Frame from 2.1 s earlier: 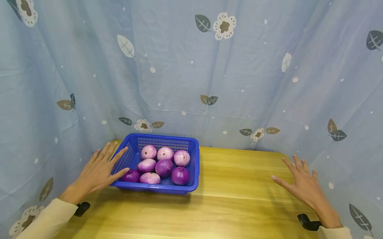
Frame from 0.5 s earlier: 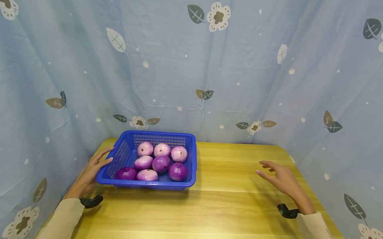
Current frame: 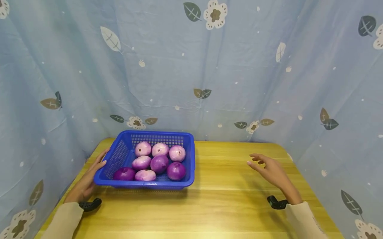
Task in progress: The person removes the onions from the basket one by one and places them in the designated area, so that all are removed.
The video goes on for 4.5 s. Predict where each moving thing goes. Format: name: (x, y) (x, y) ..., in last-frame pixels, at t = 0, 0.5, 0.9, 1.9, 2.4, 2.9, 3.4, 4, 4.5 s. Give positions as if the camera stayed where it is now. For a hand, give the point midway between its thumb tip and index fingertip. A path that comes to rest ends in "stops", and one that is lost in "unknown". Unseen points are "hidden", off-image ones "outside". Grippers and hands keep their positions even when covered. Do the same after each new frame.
right hand: (248, 160) (230, 154) (215, 153) (176, 159) (165, 158) (156, 157) (155, 163) (154, 169) (153, 164)

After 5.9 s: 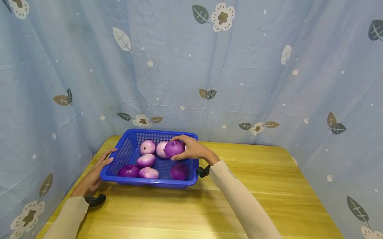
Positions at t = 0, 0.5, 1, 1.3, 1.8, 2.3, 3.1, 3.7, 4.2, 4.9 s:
purple onion: (175, 149) (182, 149) (188, 145) (191, 144) (199, 144) (207, 142) (212, 146) (215, 151) stops
right hand: (170, 150) (177, 149) (183, 146) (188, 144) (196, 144) (202, 143) (209, 147) (212, 151) (213, 151) (217, 147)

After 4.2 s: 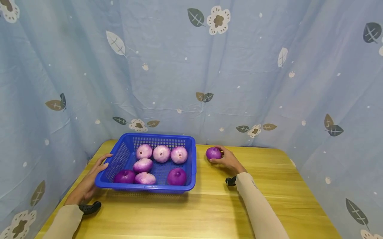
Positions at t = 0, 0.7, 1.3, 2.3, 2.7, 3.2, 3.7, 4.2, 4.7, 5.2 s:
purple onion with pale underside: (162, 154) (162, 154) (162, 154) (162, 154) (162, 154) (162, 154) (162, 154) (160, 154) (157, 159) (158, 164)
right hand: (211, 154) (214, 150) (208, 144) (186, 141) (176, 144) (165, 144) (159, 146) (159, 149) (156, 155) (153, 162)

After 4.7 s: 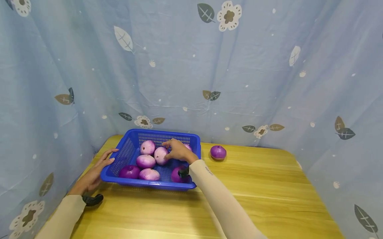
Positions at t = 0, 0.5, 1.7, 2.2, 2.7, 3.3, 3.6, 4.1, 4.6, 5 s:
purple onion with pale underside: (162, 156) (163, 161) (165, 166) (165, 166) (165, 160) (171, 151) (175, 148) (188, 143) (200, 142) (205, 143)
right hand: (161, 152) (158, 160) (161, 164) (160, 166) (160, 160) (165, 151) (171, 147) (183, 143) (195, 141) (202, 142)

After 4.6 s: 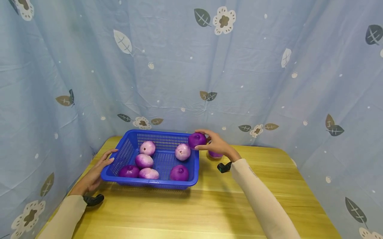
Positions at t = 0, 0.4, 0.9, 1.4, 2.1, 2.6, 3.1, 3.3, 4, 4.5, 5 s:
purple onion with pale underside: (197, 141) (203, 142) (214, 140) (224, 141) (235, 146) (238, 149) (237, 152) stops
right hand: (193, 140) (200, 141) (212, 140) (222, 140) (233, 144) (236, 148) (236, 151) (235, 152) (235, 151) (237, 147) (233, 138)

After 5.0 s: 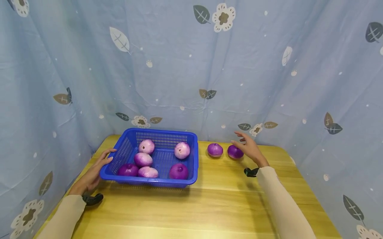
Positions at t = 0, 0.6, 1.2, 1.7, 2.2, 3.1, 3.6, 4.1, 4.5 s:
large purple onion: (179, 172) (179, 172) (179, 172) (179, 172) (179, 172) (177, 174) (177, 172) (176, 169) (176, 163)
right hand: (232, 137) (215, 133) (192, 146) (178, 161) (174, 171) (176, 176) (175, 175) (171, 170) (170, 166)

